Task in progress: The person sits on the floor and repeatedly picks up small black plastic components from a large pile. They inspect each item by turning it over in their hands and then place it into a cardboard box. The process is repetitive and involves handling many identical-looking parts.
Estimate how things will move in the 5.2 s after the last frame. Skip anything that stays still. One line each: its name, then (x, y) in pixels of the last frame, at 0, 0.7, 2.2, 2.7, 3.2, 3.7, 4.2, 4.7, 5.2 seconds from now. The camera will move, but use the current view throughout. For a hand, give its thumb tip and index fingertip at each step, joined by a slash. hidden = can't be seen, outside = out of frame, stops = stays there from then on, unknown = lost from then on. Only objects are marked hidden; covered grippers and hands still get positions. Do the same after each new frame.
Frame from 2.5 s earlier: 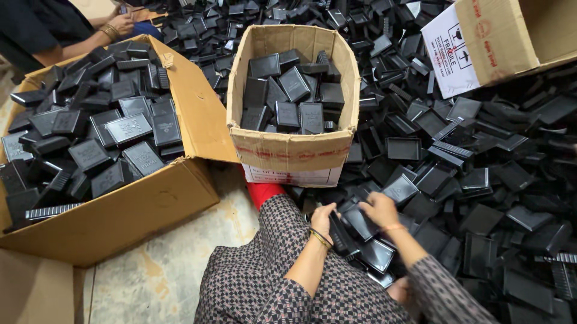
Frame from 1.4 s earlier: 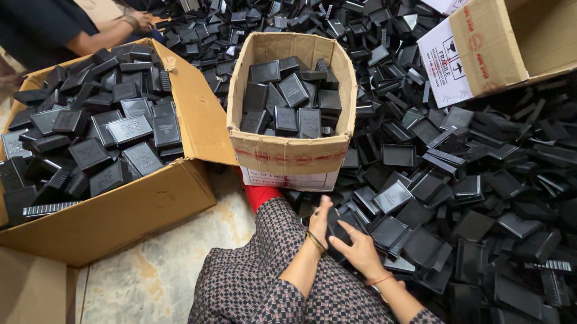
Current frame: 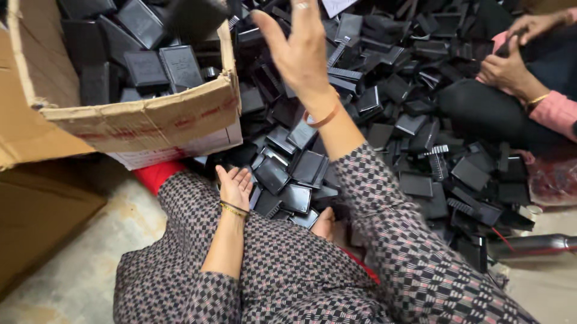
black plastic case: (194, 18) hidden (86, 0) (86, 0) (86, 0) (86, 0) (86, 0) (86, 0) hidden
black plastic case: hidden (250, 177) (242, 184) (249, 185) (195, 18) stops
black plastic case: hidden hidden hidden hidden hidden (259, 171) (262, 194) (258, 187) (240, 180)
left hand: (217, 168)/(240, 166) (239, 168)/(257, 174) (206, 165)/(236, 165) (214, 157)/(239, 167) (216, 161)/(238, 161) (241, 155)/(253, 158) (251, 172)/(249, 165) (230, 161)/(255, 161) (222, 159)/(246, 159)
right hand: (264, 27)/outside (262, 185)/(262, 176) (246, 201)/(247, 180) (257, 199)/(265, 187) (268, 33)/(273, 28) (267, 172)/(270, 169) (248, 124)/(241, 96) (266, 174)/(268, 155) (248, 185)/(250, 169)

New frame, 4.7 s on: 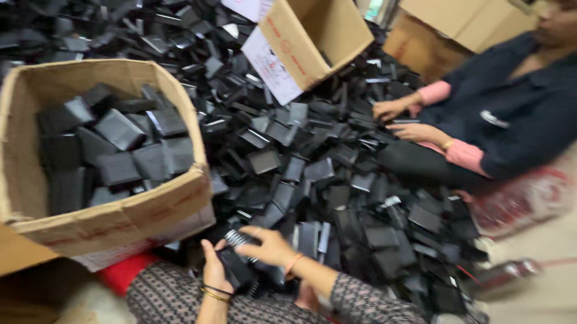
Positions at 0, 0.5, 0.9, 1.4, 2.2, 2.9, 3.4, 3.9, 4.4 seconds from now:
black plastic case: (234, 265) (218, 262) (223, 265) (210, 267) (144, 112) hidden hidden hidden (94, 145)
black plastic case: hidden hidden hidden hidden hidden (256, 225) (225, 250) (203, 267) (220, 273)
left hand: (204, 242)/(229, 239) (195, 242)/(219, 238) (200, 240)/(224, 241) (174, 249)/(203, 239) (178, 249)/(208, 247) (193, 245)/(214, 247) (197, 243)/(227, 231) (195, 244)/(180, 244) (203, 247)/(197, 246)
right hand: (241, 250)/(242, 230) (224, 266)/(225, 248) (229, 265)/(226, 252) (229, 286)/(231, 259) (155, 148)/(176, 110) (266, 212)/(268, 210) (240, 253)/(240, 263) (269, 293)/(245, 294) (264, 239)/(250, 242)

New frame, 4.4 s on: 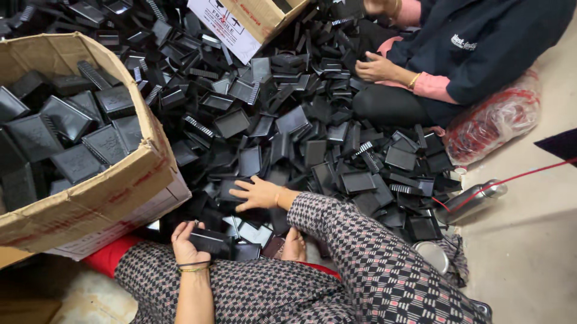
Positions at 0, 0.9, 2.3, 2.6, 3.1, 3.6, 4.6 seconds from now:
black plastic case: (211, 243) (208, 215) (207, 153) hidden hidden hidden (50, 72)
black plastic case: hidden hidden hidden hidden (231, 216) (221, 210) (224, 211)
left hand: (190, 222)/(183, 222) (202, 214)/(207, 210) (169, 226)/(188, 209) (173, 225)/(189, 216) (212, 209)/(225, 217) (229, 209)/(207, 212) (214, 209)/(217, 207)
right hand: (249, 205)/(236, 209) (214, 235)/(219, 199) (217, 178)/(226, 160) (166, 104)/(170, 99) (236, 217)/(233, 205) (230, 228)/(221, 213) (228, 221)/(222, 194)

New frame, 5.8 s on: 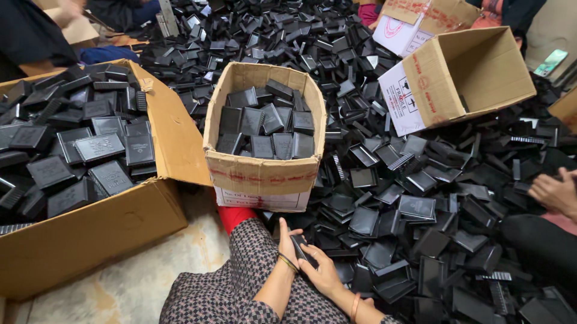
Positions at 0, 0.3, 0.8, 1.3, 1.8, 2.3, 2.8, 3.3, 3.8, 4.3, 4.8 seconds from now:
black plastic case: (302, 249) (310, 247) (323, 119) (277, 111) (277, 111) (277, 111) (277, 111) (277, 111) (277, 111) (277, 111) hidden
black plastic case: hidden hidden hidden hidden (339, 241) (313, 257) (309, 264) (309, 242) (300, 250) (317, 228) (281, 120)
left hand: (279, 216)/(300, 229) (283, 211)/(297, 225) (282, 219)/(305, 230) (285, 226)/(302, 233) (304, 232)/(310, 244) (308, 238)/(304, 232) (313, 235)/(311, 236) (290, 218)/(310, 228) (274, 220)/(302, 225) (274, 217)/(300, 228) (289, 228)/(303, 234)
right hand: (301, 261)/(303, 244) (314, 258)/(321, 244) (325, 141)/(337, 128) (320, 249)/(328, 237) (343, 246)/(348, 240) (321, 240)/(318, 241) (334, 183)/(345, 180) (315, 247)/(318, 234) (301, 272)/(306, 244) (324, 243)/(335, 227) (348, 150)/(350, 149)

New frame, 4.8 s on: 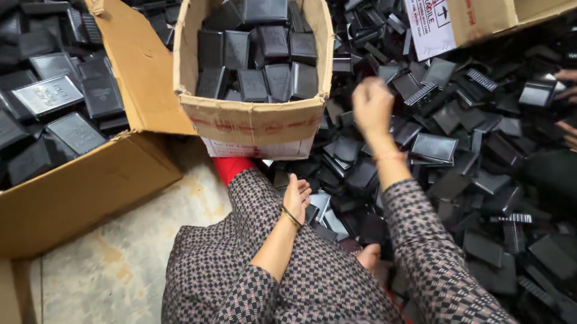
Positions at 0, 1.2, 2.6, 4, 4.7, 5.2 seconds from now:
left hand: (291, 173)/(307, 177) (308, 167)/(304, 160) (277, 161)/(304, 171) (297, 161)/(307, 177) (284, 161)/(307, 168) (288, 170)/(306, 177)
right hand: (358, 82)/(360, 80) (317, 195)/(325, 179) (319, 207)/(327, 186) (325, 189)/(327, 180) (335, 183)/(336, 177) (374, 41)/(382, 34)

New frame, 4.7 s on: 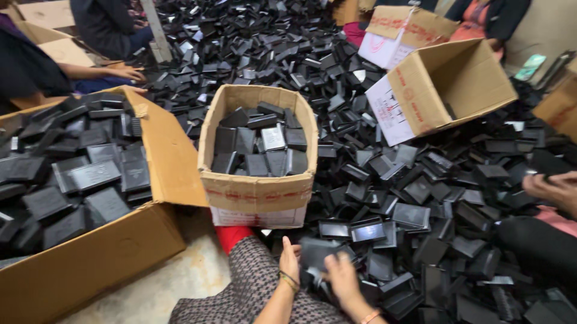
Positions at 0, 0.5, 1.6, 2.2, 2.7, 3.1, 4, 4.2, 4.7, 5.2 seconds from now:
black plastic case: (320, 254) hidden (271, 138) stops
black plastic case: hidden hidden (308, 279) (313, 252) (310, 262) (307, 259) (329, 264) (335, 200) (259, 152) (259, 152)
left hand: (282, 232)/(303, 240) (285, 242)/(303, 249) (299, 255)/(295, 251) (305, 233)/(311, 241) (288, 230)/(309, 239) (299, 233)/(307, 237) (322, 238)/(316, 253) (284, 232)/(304, 236) (287, 234)/(305, 242) (299, 235)/(308, 243)
right hand: (329, 253)/(330, 248) (346, 136)/(352, 132) (326, 244)/(330, 222) (304, 260)/(317, 238) (306, 267)/(308, 249) (301, 268)/(306, 249) (332, 267)/(329, 262) (341, 216)/(350, 202) (320, 206)/(339, 188) (326, 257)/(329, 244)

